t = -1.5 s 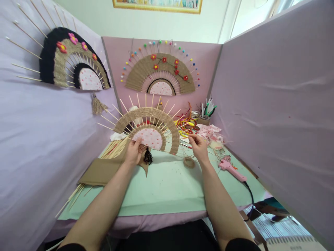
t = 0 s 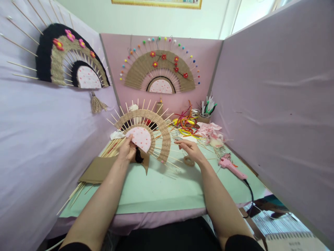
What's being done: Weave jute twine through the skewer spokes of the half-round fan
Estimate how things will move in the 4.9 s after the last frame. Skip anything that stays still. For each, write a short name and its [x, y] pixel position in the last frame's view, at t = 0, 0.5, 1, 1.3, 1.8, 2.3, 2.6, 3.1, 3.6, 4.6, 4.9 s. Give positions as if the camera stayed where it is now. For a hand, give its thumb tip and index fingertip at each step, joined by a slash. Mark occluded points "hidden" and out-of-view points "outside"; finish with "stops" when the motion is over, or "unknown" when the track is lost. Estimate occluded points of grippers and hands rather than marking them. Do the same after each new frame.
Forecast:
half-round woven jute fan with skewer spokes: [143, 129] [146, 133] [141, 132] [141, 131] [140, 130] [139, 130] [138, 129] [140, 128] [141, 129] [134, 133] [134, 136]
loosely coiled jute twine: [189, 160] [189, 162] [189, 161] [189, 160] [189, 160] [188, 160] [188, 160] [188, 159] [188, 160] [185, 159] [199, 136]
left hand: [132, 134]/[134, 131] [137, 137]/[140, 134] [140, 142]/[142, 139] [139, 141]/[142, 138] [138, 140]/[140, 135] [139, 140]/[141, 136] [138, 139]/[138, 134] [139, 139]/[140, 135] [140, 139]/[140, 135] [125, 139]/[131, 134] [124, 141]/[135, 136]
right hand: [180, 144]/[175, 143] [176, 148]/[172, 148] [177, 148]/[173, 147] [179, 146]/[175, 144] [181, 143]/[178, 143] [181, 142]/[179, 141] [183, 140]/[181, 134] [191, 136]/[182, 137] [189, 137]/[174, 142] [186, 128]/[187, 132] [196, 107]/[193, 113]

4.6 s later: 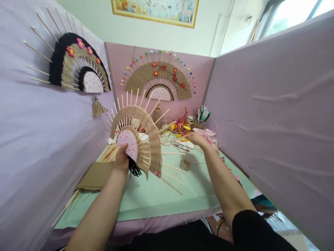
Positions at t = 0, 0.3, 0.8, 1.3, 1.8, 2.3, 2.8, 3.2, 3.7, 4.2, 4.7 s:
half-round woven jute fan with skewer spokes: [137, 137] [136, 140] [139, 139] [146, 136] [140, 132] [138, 131] [140, 133] [141, 135] [144, 135] stops
loosely coiled jute twine: [185, 163] [197, 141] [193, 149] [188, 159] [181, 172] stops
left hand: [128, 143]/[133, 138] [127, 145]/[137, 140] [130, 146]/[133, 140] [139, 146]/[140, 141] [138, 143]/[139, 140] [139, 141]/[137, 140] [141, 141]/[139, 141] [143, 142]/[142, 142] [144, 143]/[144, 141] stops
right hand: [185, 134]/[186, 137] [194, 114]/[191, 120] unknown

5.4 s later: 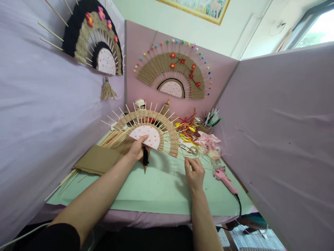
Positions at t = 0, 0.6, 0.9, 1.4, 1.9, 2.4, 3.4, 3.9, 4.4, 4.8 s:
half-round woven jute fan with skewer spokes: [148, 127] [149, 126] [149, 126] [151, 129] [147, 127] [147, 128] [153, 133] [155, 133] [161, 138] [158, 137]
loosely coiled jute twine: [185, 158] [181, 160] [178, 160] [186, 161] [187, 162] [185, 163] [182, 163] [181, 165] [184, 173] [182, 171]
left hand: [149, 136]/[149, 134] [150, 136]/[148, 134] [149, 136]/[148, 134] [150, 137]/[150, 135] [147, 134]/[146, 132] [146, 134]/[147, 132] [150, 138]/[152, 135] [152, 139]/[153, 136] [154, 143]/[157, 140] [153, 142]/[156, 137]
right hand: [186, 161]/[184, 159] [182, 163]/[180, 160] [180, 164]/[177, 159] [187, 162]/[186, 166] [189, 162]/[190, 166] [192, 162]/[191, 163] [182, 164]/[176, 172] [178, 165]/[175, 175] [183, 165]/[182, 173] [186, 164]/[187, 170]

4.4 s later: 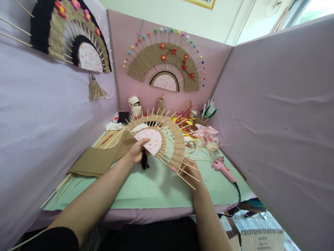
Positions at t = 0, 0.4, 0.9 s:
half-round woven jute fan with skewer spokes: [157, 135] [153, 133] [145, 132]
left hand: [150, 140]/[153, 137] [149, 139]/[152, 134] [141, 136]/[143, 133]
right hand: [181, 159]/[180, 167] [183, 159]/[185, 165] [187, 159]/[192, 164]

